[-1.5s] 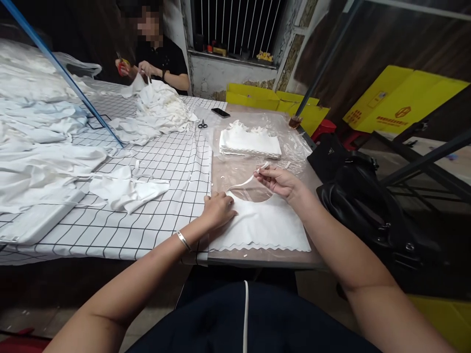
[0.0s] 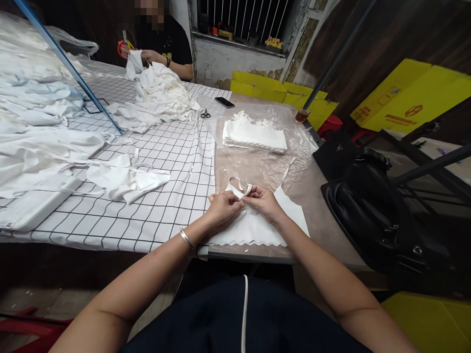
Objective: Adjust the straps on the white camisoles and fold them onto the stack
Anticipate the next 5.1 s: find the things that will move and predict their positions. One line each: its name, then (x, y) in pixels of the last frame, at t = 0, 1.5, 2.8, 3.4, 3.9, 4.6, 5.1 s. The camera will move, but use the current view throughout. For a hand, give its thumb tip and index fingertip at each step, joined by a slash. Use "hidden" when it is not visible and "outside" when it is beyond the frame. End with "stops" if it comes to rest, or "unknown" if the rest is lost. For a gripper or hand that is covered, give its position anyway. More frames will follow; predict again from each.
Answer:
left hand: (242, 205)/(242, 206) (245, 248)/(250, 227) unknown
right hand: (241, 199)/(246, 195) (235, 166)/(233, 165) (275, 178)/(285, 180) (278, 169)/(280, 171) (274, 184)/(281, 183) (301, 165)/(294, 162) (290, 229)/(282, 225)

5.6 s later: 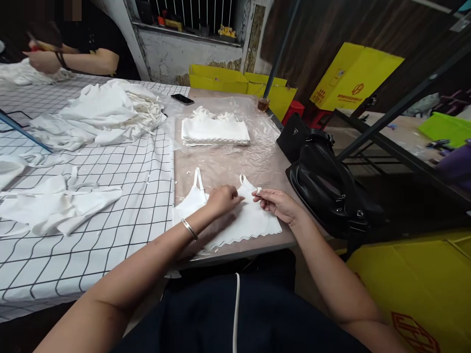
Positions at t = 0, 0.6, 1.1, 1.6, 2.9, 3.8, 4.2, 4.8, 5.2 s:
white camisole: (232, 220) (234, 219) (234, 221) (234, 222) (232, 219) (231, 218) (219, 96) (218, 128) (216, 130)
left hand: (243, 197)/(237, 200) (245, 207)/(238, 202) (244, 206)/(240, 204) (244, 202)/(242, 205) (211, 209)/(203, 201) (178, 214)/(169, 223) (166, 85)/(165, 75) (190, 132)/(189, 127) (163, 118)/(159, 113)
right hand: (256, 194)/(253, 196) (256, 189)/(260, 189) (252, 190)/(255, 191) (243, 197)/(245, 198) (250, 170)/(262, 171) (276, 197)/(283, 199) (263, 90)/(271, 87) (245, 134)/(247, 132) (234, 143)/(234, 135)

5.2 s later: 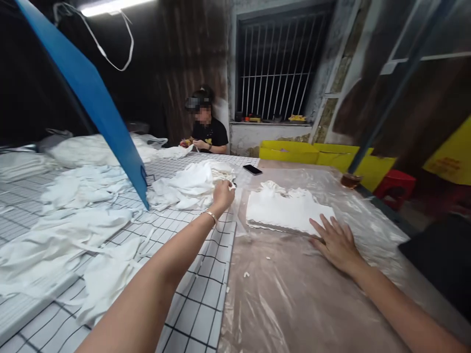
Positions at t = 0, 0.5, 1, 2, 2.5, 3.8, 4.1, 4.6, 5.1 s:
white camisole: (217, 180) (199, 185) outside outside hidden (326, 197) (340, 291) outside outside
left hand: (232, 192)/(230, 186) (207, 200)/(211, 203) outside unknown
right hand: (312, 234)/(310, 220) (344, 328)/(341, 292) outside unknown

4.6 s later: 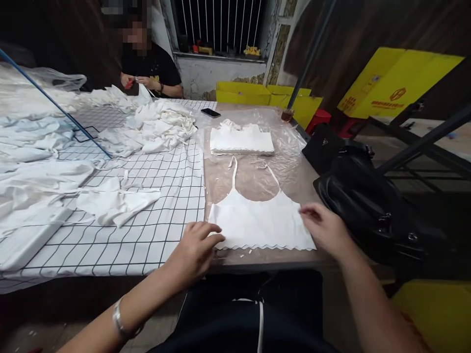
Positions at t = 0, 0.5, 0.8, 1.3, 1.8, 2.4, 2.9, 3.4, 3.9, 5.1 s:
white camisole: (260, 223) (253, 228) (250, 225) (249, 226) (252, 223) (252, 224) (254, 222) (255, 222) (253, 222) (251, 217)
left hand: (207, 242)/(225, 238) (232, 163)/(227, 162) (231, 151)/(232, 152) (240, 193)/(244, 181) (231, 191)/(235, 177) (230, 211)/(227, 207) (234, 207)/(231, 209) (233, 207)/(231, 210) (236, 235)/(238, 219) (300, 242)/(302, 236)
right hand: (298, 216)/(294, 214) (230, 202)/(233, 202) (236, 173)/(238, 180) (248, 193)/(246, 201) (252, 195)/(253, 200) (239, 194)/(242, 193) (232, 202)/(231, 201) (233, 203)/(233, 203) (234, 187)/(234, 182) (265, 157)/(271, 154)

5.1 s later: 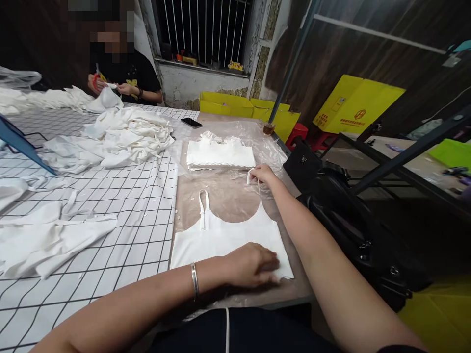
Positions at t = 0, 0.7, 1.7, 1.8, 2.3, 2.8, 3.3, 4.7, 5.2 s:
white camisole: (230, 245) (228, 253) (229, 252) (229, 252) (231, 256) (237, 255) (235, 255) (232, 257) (232, 250)
left hand: (283, 280)/(285, 269) (278, 225)/(286, 227) (268, 200)/(275, 197) (269, 201)/(276, 198) (265, 197)/(270, 196) (245, 240)/(237, 229) (243, 239)/(236, 233) (243, 237)/(243, 240) (256, 304)/(261, 271)
right hand: (247, 173)/(252, 170) (292, 249)/(290, 238) (265, 257)/(263, 253) (269, 250)/(264, 244) (271, 268)/(271, 267) (261, 224)/(264, 219) (251, 225)/(255, 221) (240, 227)/(246, 224) (247, 201)/(244, 193)

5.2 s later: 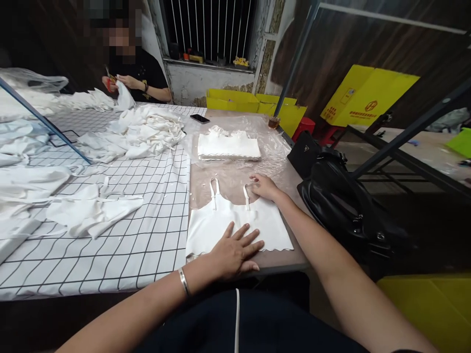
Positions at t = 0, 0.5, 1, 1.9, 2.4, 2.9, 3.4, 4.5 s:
white camisole: (238, 227) (237, 224) (253, 225) (247, 179) (231, 136) (230, 146) stops
left hand: (259, 266)/(264, 243) (198, 228)/(190, 231) (210, 232)/(199, 236) (195, 154)/(191, 147) (203, 134)/(202, 131) (209, 145)/(209, 141) (208, 150)/(208, 147) (60, 333)/(53, 346)
right hand: (252, 188)/(249, 180) (271, 203)/(277, 205) (286, 231)/(298, 231) (292, 149)/(297, 145) (257, 137)/(258, 134) (248, 150)/(248, 146) (228, 163)/(228, 162) (106, 308)/(128, 293)

